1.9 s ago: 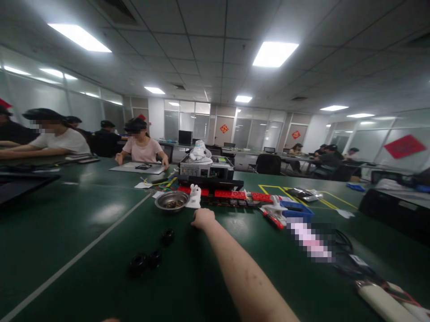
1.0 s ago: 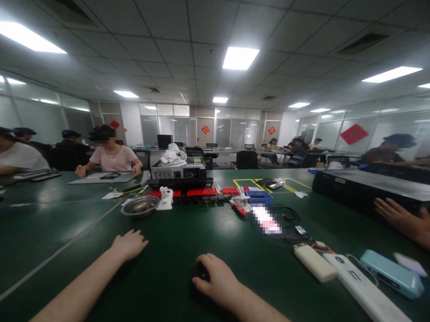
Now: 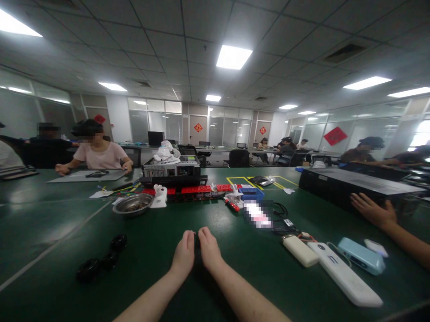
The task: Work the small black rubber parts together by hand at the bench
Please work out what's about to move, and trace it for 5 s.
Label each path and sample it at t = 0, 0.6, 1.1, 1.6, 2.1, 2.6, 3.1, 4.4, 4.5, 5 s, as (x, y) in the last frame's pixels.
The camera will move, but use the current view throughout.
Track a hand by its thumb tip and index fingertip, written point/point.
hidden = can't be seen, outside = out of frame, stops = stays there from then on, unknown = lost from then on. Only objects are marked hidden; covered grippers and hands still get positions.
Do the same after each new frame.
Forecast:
small black rubber wheel: (196, 240) (192, 244) (195, 246) (197, 248) (191, 246) (194, 249) (195, 246) (192, 246) stops
left hand: (194, 235)/(199, 240) (190, 234)/(193, 247) (194, 240)/(196, 238) (192, 238)/(196, 243) (187, 232)/(192, 243) (197, 245)/(198, 246) (193, 238)/(194, 248) (195, 246)/(195, 240) (195, 246)/(196, 240) (195, 241)/(195, 242)
right hand: (201, 232)/(197, 241) (192, 242)/(194, 239) (200, 235)/(196, 245) (201, 235)/(200, 239) (196, 253)/(194, 238) (205, 231)/(199, 246) (194, 258)/(194, 235) (201, 236)/(200, 249) (199, 238)/(201, 249) (198, 242)/(199, 238)

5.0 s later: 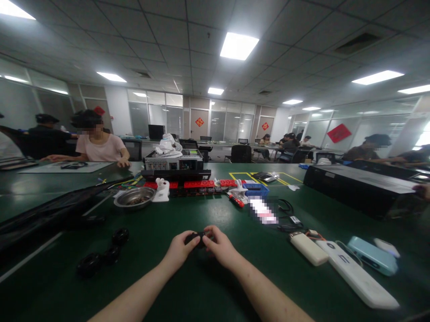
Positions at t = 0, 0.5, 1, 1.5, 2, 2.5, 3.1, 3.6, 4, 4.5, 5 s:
left hand: (200, 237)/(200, 237) (201, 237)/(200, 237) (203, 245)/(201, 234) (199, 237)/(199, 241) (202, 245)/(201, 233) (198, 230)/(199, 243) (202, 245)/(200, 233) (200, 237)/(199, 242) (203, 245)/(202, 235) (201, 237)/(199, 240) (204, 246)/(202, 238)
right hand: (204, 238)/(204, 234) (203, 242)/(203, 235) (207, 231)/(206, 243) (203, 253)/(203, 237) (210, 229)/(205, 241) (201, 257)/(201, 237) (211, 226)/(206, 246) (202, 252)/(202, 236) (207, 231)/(205, 243) (203, 245)/(202, 232) (206, 234)/(207, 245)

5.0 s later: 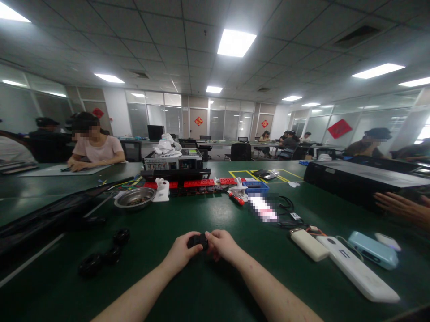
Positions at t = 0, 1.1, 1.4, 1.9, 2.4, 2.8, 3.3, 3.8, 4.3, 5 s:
left hand: (204, 244)/(203, 237) (202, 236)/(201, 239) (203, 240)/(201, 234) (202, 237)/(200, 238) (204, 245)/(203, 235) (202, 236)/(200, 241) (205, 247)/(203, 233) (203, 237)/(200, 235) (206, 245)/(204, 236) (201, 235)/(200, 235)
right hand: (206, 232)/(207, 243) (203, 245)/(202, 236) (206, 231)/(204, 240) (202, 248)/(202, 235) (206, 232)/(204, 242) (203, 248)/(201, 230) (206, 234)/(204, 236) (204, 240)/(204, 223) (206, 230)/(204, 240) (206, 232)/(203, 240)

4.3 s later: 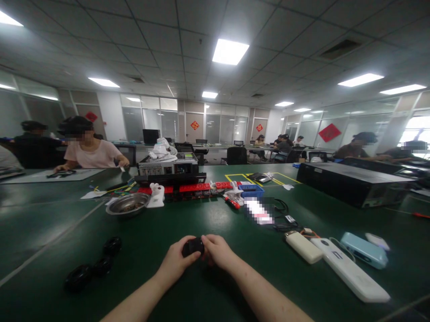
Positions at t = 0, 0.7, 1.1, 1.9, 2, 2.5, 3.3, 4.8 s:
left hand: (201, 251)/(199, 242) (196, 241)/(195, 241) (196, 241)/(195, 243) (198, 246)/(199, 244) (197, 244)/(198, 245) (198, 247)/(197, 241) (197, 243)/(196, 243) (200, 252)/(199, 241)
right hand: (201, 235)/(199, 246) (201, 238)/(198, 246) (198, 250)/(197, 242) (198, 250)/(198, 242) (198, 256)/(198, 241) (202, 235)/(197, 241) (199, 244)/(199, 229) (201, 239)/(201, 243)

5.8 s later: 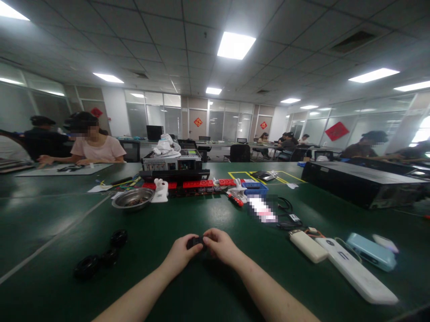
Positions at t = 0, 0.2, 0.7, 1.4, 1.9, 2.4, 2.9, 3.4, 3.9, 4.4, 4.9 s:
left hand: (203, 243)/(202, 239) (201, 238)/(201, 240) (203, 244)/(200, 236) (199, 236)/(197, 233) (201, 241)/(200, 235) (201, 240)/(200, 235) (201, 239)/(200, 241) (204, 247)/(202, 238) (201, 238)/(201, 242) (204, 246)/(202, 236) (198, 234)/(198, 242)
right hand: (204, 239)/(204, 238) (202, 250)/(201, 233) (205, 232)/(204, 243) (203, 237)/(203, 230) (203, 237)/(202, 241) (206, 233)/(202, 235) (202, 241)/(200, 237) (206, 231)/(204, 243) (202, 244)/(199, 232) (205, 233)/(205, 242) (201, 246)/(200, 233)

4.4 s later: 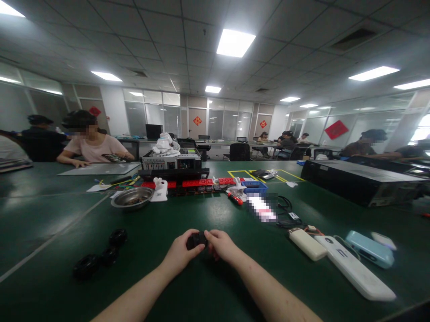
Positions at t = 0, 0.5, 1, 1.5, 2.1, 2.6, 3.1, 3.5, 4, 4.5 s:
left hand: (204, 244)/(202, 235) (198, 232)/(197, 240) (201, 239)/(200, 237) (198, 234)/(198, 236) (196, 232)/(197, 239) (200, 239)/(198, 233) (197, 232)/(197, 236) (200, 239)/(199, 233) (198, 234)/(198, 235) (199, 236)/(200, 237)
right hand: (205, 232)/(205, 241) (201, 245)/(199, 231) (202, 233)/(204, 243) (202, 237)/(199, 235) (200, 243)/(198, 236) (204, 232)/(204, 241) (201, 243)/(199, 230) (204, 234)/(204, 242) (202, 240)/(201, 232) (202, 238)/(201, 238)

